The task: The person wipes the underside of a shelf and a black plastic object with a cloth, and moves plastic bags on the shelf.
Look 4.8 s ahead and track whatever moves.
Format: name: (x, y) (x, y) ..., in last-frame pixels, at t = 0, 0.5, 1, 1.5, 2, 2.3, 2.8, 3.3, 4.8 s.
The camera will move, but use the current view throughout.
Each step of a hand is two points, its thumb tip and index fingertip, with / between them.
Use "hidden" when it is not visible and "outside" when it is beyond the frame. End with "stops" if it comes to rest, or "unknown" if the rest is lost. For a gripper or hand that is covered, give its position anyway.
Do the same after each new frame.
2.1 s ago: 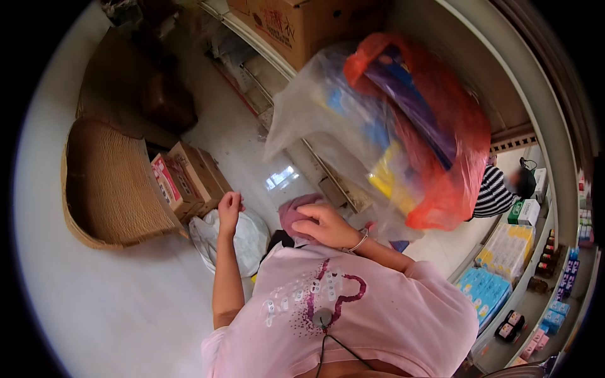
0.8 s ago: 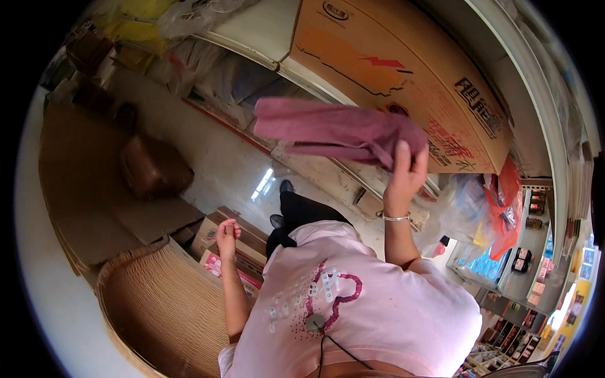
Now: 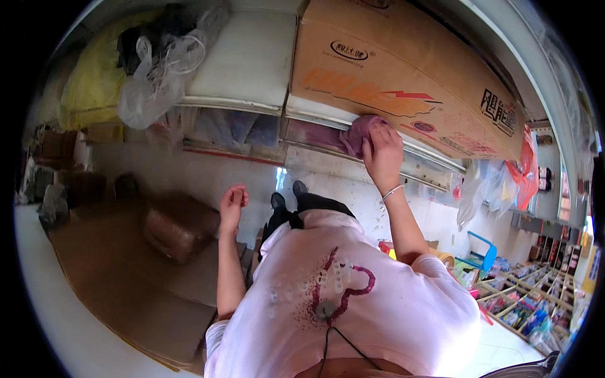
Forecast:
mauve cloth: (355, 135) (343, 160) (408, 166) (404, 151) (419, 182) (433, 157) (383, 163) (429, 159) (443, 172)
large printed cardboard box: (402, 80) (402, 80) (402, 80) (402, 80) (394, 85) (399, 87) (394, 84) (420, 89) (408, 95)
left hand: (239, 189)/(245, 189) (257, 88)/(262, 83) (279, 84)/(277, 79) (272, 82)/(270, 79) (269, 69)/(255, 58) (302, 88)/(283, 69) (308, 86)/(296, 71) (366, 56)/(291, 8) (260, 71)/(257, 63)
right hand: (366, 139)/(369, 127) (372, 154)/(372, 142) (370, 148)/(375, 135) (407, 158)/(414, 145) (432, 160)/(435, 156) (448, 147)/(446, 145) (328, 136)/(328, 118) (431, 161)/(436, 154) (458, 179)/(461, 166)

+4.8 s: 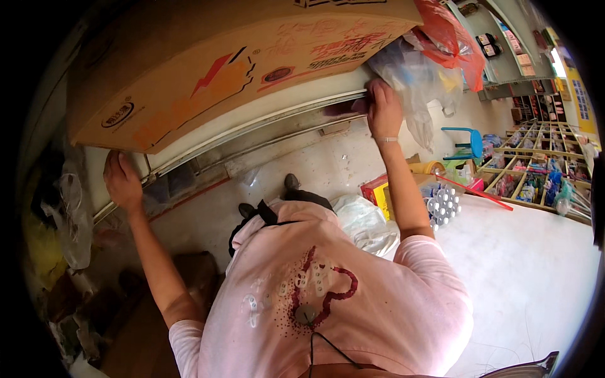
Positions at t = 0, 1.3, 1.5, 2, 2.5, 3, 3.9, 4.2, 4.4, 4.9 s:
mauve cloth: (357, 104) (166, 182) (172, 186) (254, 144) (272, 158) (364, 126) (384, 116) (331, 138) (303, 137) (259, 143)
right hand: (378, 100)/(373, 86) (181, 192)/(171, 180) (182, 188)/(173, 176) (203, 172)/(196, 162) (324, 115)/(319, 105) (387, 140)/(385, 141) (421, 146)/(409, 122) (342, 133)/(352, 116) (317, 129)/(326, 117) (236, 164)/(239, 153)

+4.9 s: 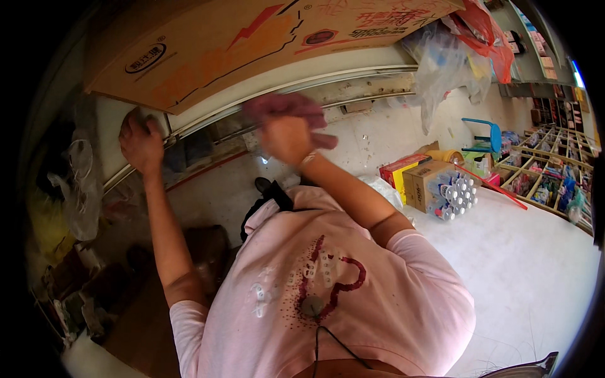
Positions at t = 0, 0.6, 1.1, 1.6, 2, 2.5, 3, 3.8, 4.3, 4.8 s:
mauve cloth: (288, 110) (359, 92) (206, 137) (286, 114) (192, 137) (287, 107) (211, 162) (247, 115) (212, 146) (214, 145)
right hand: (263, 129)/(266, 118) (357, 95)/(363, 97) (217, 146)/(212, 139) (250, 131)/(245, 123) (208, 148)/(209, 145) (265, 123)/(267, 118) (221, 155)/(226, 151) (246, 133)/(236, 121) (227, 156)/(231, 153) (233, 155)/(226, 149)

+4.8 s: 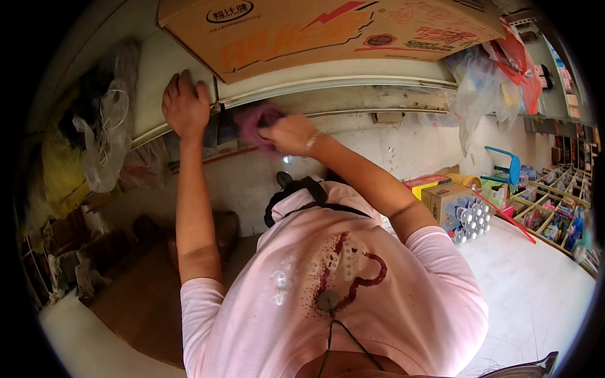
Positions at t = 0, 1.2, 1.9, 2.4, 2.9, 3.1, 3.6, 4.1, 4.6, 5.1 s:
mauve cloth: (255, 125) (253, 110) (296, 125) (270, 113) (355, 91) (275, 90) (367, 101) (332, 108) (380, 102) (375, 99)
left hand: (198, 83)/(185, 71) (195, 86)/(186, 73) (202, 85)/(187, 71) (200, 85)/(185, 71) (202, 85)/(187, 71) (201, 84)/(186, 70) (198, 86)/(185, 73) (197, 86)/(186, 71) (211, 83)/(194, 73) (429, 130)/(438, 128)
right hand: (272, 138)/(266, 131) (250, 98)/(245, 106) (294, 104)/(284, 102) (292, 113)/(292, 106) (317, 96)/(316, 75) (258, 107)/(254, 87) (370, 89)/(377, 68) (351, 100)/(354, 89) (360, 115)/(364, 113) (382, 115)/(380, 107)

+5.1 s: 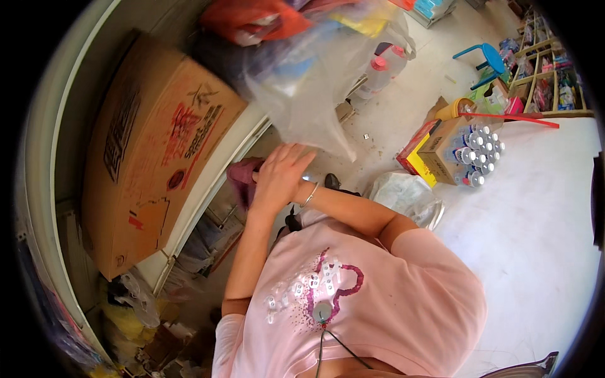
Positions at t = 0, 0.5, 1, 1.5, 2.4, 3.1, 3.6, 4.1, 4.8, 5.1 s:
mauve cloth: (244, 178) (275, 135) (346, 94) (364, 78) (334, 83) (281, 138) (303, 132) (285, 139) (380, 76) (327, 68)
clear plastic bag of yellow and blue packets: (317, 71) (285, 45) (292, 56) (283, 62) (291, 68) (287, 77) (282, 65) (277, 54) (330, 33) (334, 23)
red plastic bag of purple packets: (253, 21) outside hidden hidden hidden hidden hidden (239, 22) outside outside
left hand: (297, 168)/(306, 154) (277, 38)/(279, 12) (281, 41)/(275, 12) (280, 35)/(280, 6) (281, 39)/(275, 18) (285, 34)/(280, 20) (283, 36)/(276, 14) (278, 42)/(273, 23) (370, 60)/(384, 32) (332, 24)/(340, 6)
right hand: (259, 184)/(256, 177) (278, 156)/(278, 153) (362, 67)/(366, 68) (339, 100)/(343, 90) (314, 104)/(321, 103) (281, 144)/(277, 134) (308, 101)/(307, 91) (287, 128)/(288, 125) (332, 82)/(331, 81) (333, 82)/(330, 77)

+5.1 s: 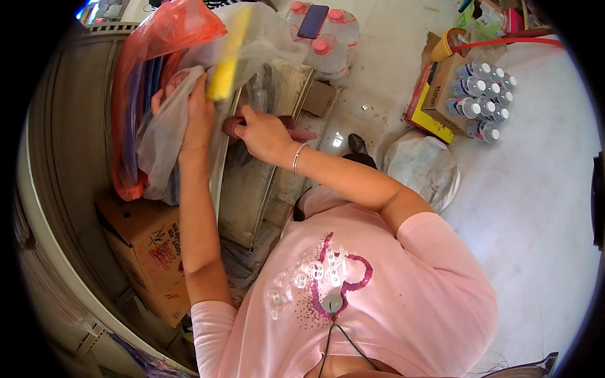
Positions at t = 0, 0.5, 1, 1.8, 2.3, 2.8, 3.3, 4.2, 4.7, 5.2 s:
mauve cloth: (236, 127) (267, 75) (289, 22) (257, 51) (300, 53) (245, 91) (294, 98) (261, 47) (275, 85) (302, 65)
clear plastic bag of yellow and blue packets: (208, 85) (165, 94) (175, 99) (180, 102) (180, 98) (184, 103) (182, 104) (184, 109) (188, 112) (196, 146)
red plastic bag of purple packets: (151, 76) (101, 84) (116, 129) (118, 138) (121, 134) (121, 143) (122, 145) (123, 151) (123, 161) (135, 172)
left hand: (206, 90)/(196, 72) (138, 99)/(138, 91) (144, 93)/(145, 88) (149, 89)/(152, 84) (150, 93)/(153, 87) (151, 87)/(154, 82) (151, 90)/(157, 83) (154, 89)/(158, 84) (154, 91)/(162, 80) (216, 158)/(197, 141)
right hand: (249, 136)/(244, 132) (269, 67)/(267, 65) (288, 35)/(295, 28) (267, 59)/(264, 57) (303, 23)/(296, 19) (256, 103)/(245, 97) (269, 45)/(269, 43) (267, 59)/(264, 56) (262, 43)/(264, 41) (311, 13)/(310, 6)

